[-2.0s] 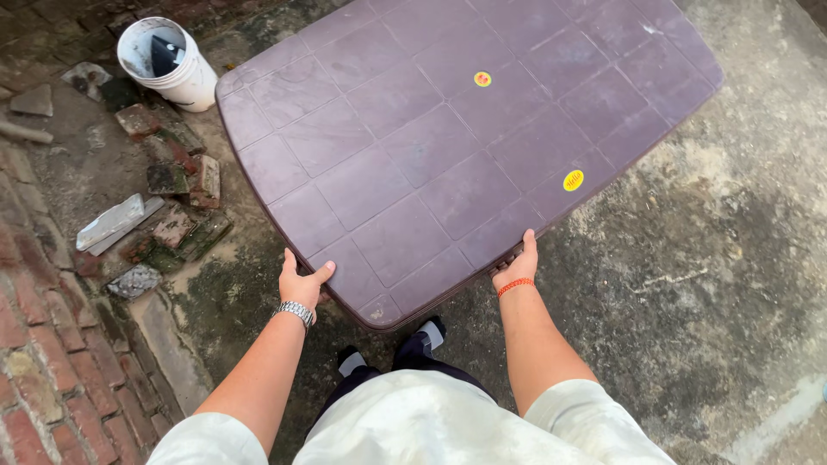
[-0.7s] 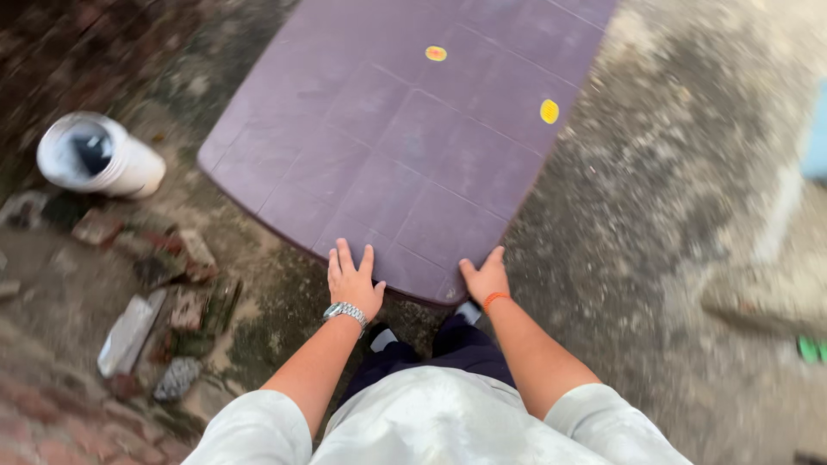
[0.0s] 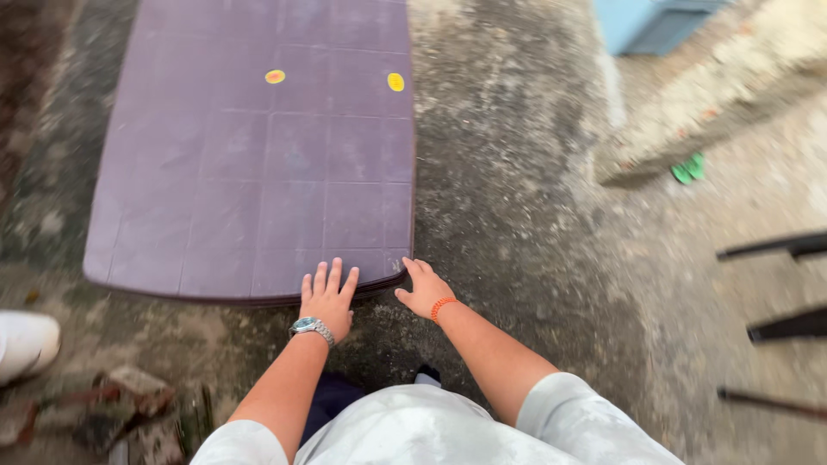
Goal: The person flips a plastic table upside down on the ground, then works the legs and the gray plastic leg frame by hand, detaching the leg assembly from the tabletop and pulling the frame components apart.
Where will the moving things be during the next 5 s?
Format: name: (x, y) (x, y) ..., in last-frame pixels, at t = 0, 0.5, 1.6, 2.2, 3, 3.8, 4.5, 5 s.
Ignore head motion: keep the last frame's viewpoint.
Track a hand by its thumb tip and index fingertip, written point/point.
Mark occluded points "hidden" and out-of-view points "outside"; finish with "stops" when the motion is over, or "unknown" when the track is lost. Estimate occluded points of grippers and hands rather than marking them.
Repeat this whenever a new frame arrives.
maroon plastic table: (265, 116) (248, 106) (252, 113) (224, 103) (75, 97) outside outside outside
left hand: (350, 315)/(354, 268) (272, 315)/(290, 269) (255, 287)/(282, 243) (233, 284)/(253, 239) (145, 285)/(125, 234) (39, 246)/outside outside outside
right hand: (398, 292)/(408, 257) (363, 284)/(408, 272) (389, 236)/(399, 239) (364, 231)/(379, 234) (225, 229)/(273, 224) (113, 243)/(136, 205) (35, 222)/(47, 182) outside

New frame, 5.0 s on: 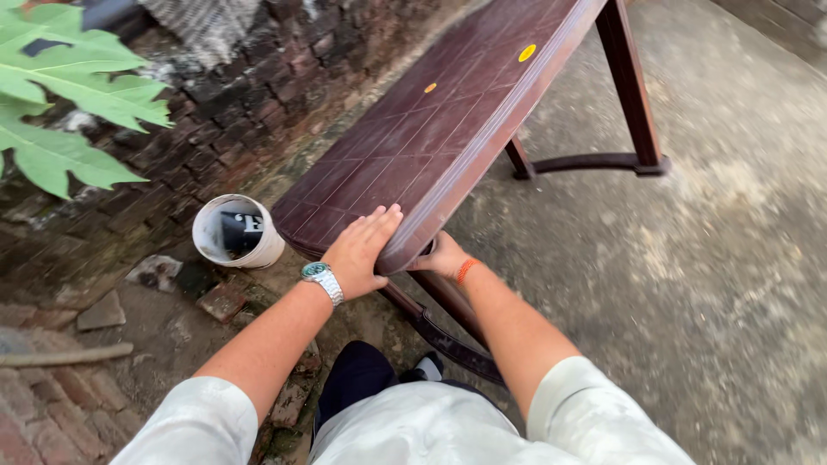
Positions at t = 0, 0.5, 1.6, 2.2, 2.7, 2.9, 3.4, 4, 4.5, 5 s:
maroon plastic table: (446, 129) (389, 97) (371, 122) (361, 184) (351, 201) (361, 205) (379, 222) (586, 205) stops
left hand: (385, 278)/(401, 211) (308, 199)/(303, 132) (298, 212)/(288, 146) (344, 300)/(358, 260) (344, 356)/(344, 317) (352, 366)/(351, 327) (376, 393)/(379, 353) (555, 432)/(575, 398) outside outside
right hand: (401, 266)/(403, 227) (332, 191)/(335, 175) (453, 271)/(459, 246) (434, 306)/(435, 281) (428, 317)/(435, 292) (434, 323)/(439, 306) (451, 377)/(458, 344) (591, 450)/(611, 416) outside outside

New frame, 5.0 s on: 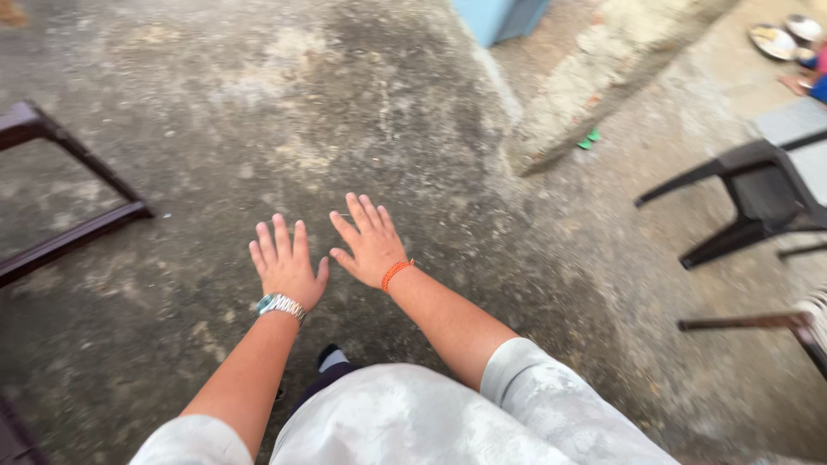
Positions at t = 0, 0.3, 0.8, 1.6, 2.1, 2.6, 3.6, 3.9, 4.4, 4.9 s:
maroon plastic table: (45, 232) (45, 232) (45, 232) (45, 232) (45, 232) (45, 232) outside outside outside outside
left hand: (325, 265)/(298, 225) (261, 216)/(227, 181) (197, 170)/(149, 151) (55, 164)/outside outside outside outside outside outside outside
right hand: (334, 252)/(335, 213) (270, 202)/(263, 163) (205, 131)/(179, 104) (51, 123)/outside outside outside outside outside outside (61, 128)/(66, 112)

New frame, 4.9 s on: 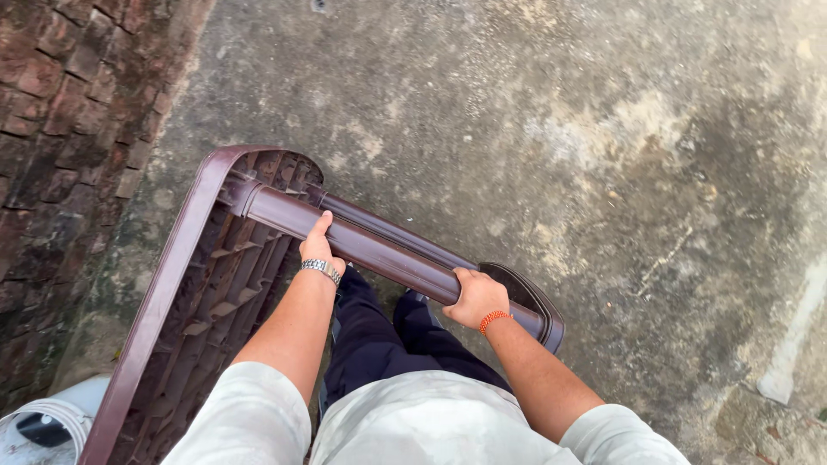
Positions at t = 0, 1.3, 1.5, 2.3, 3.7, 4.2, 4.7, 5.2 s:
maroon plastic table: (220, 310) (229, 340) (226, 351) (202, 390) (202, 377) (235, 387) (291, 434) (354, 462)
left hand: (327, 212)/(325, 220) (312, 303)/(297, 298) (264, 356)/(252, 355) outside outside outside outside outside
right hand: (447, 311)/(457, 271) (494, 307)/(503, 274) (488, 301)/(500, 271) (318, 308)/(321, 296) (264, 244)/(274, 244) (280, 255)/(292, 251) (347, 295)/(357, 287) (423, 311)/(431, 298)

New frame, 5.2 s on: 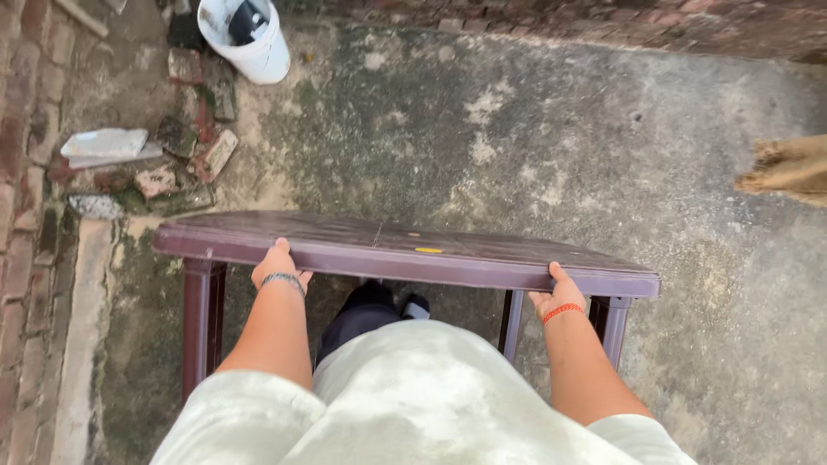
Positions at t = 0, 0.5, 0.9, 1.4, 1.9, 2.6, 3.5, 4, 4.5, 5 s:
maroon plastic table: (407, 258) (394, 291) (386, 308) (388, 301) (388, 295) (394, 262) (414, 234) (392, 231) (427, 261) (490, 309)
left hand: (280, 237)/(285, 249) (259, 281)/(263, 295) (254, 300)/(261, 310) (266, 299)/(273, 305) (287, 302)/(251, 307) (338, 300)/(335, 256) (356, 227)/(358, 185) (438, 284)/(458, 253) (559, 426)/(607, 404) outside/(642, 453)
right hand: (553, 266)/(551, 272) (538, 288)/(536, 293) (522, 303)/(520, 307) (517, 304)/(515, 307) (497, 301)/(538, 301) (482, 300)/(497, 253) (593, 396)/(630, 376) (590, 425)/(630, 419) outside/(649, 434) outside

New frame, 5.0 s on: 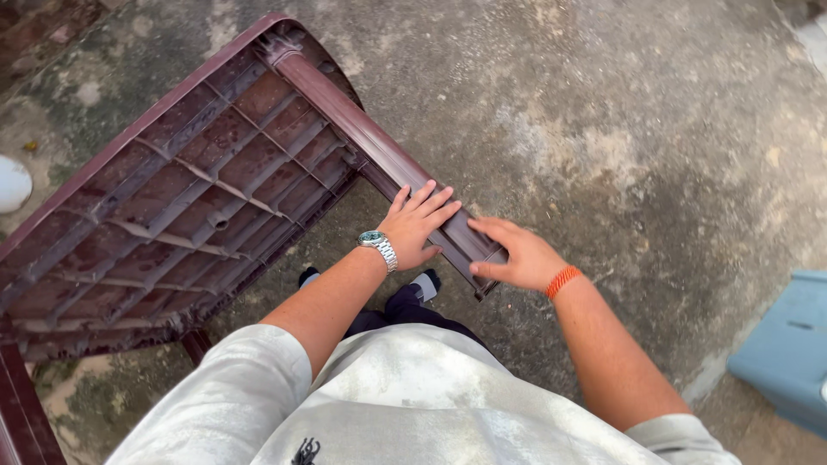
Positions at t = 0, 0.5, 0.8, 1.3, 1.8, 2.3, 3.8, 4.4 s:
maroon plastic table: (194, 213) (215, 226) (216, 214) (189, 192) (129, 131) (123, 90) (242, 110) (222, 144)
left hand: (437, 251)/(457, 204) (433, 231)/(449, 206) (424, 220)/(437, 189) (436, 182)/(438, 164) (316, 63)/(309, 22) outside unknown
right hand: (472, 270)/(472, 220) (514, 250)/(502, 248) (513, 230)/(496, 235) (447, 224)/(458, 171) (383, 156)/(412, 112) (336, 110)/(374, 70) (376, 161)/(387, 160) (362, 111)/(371, 112)

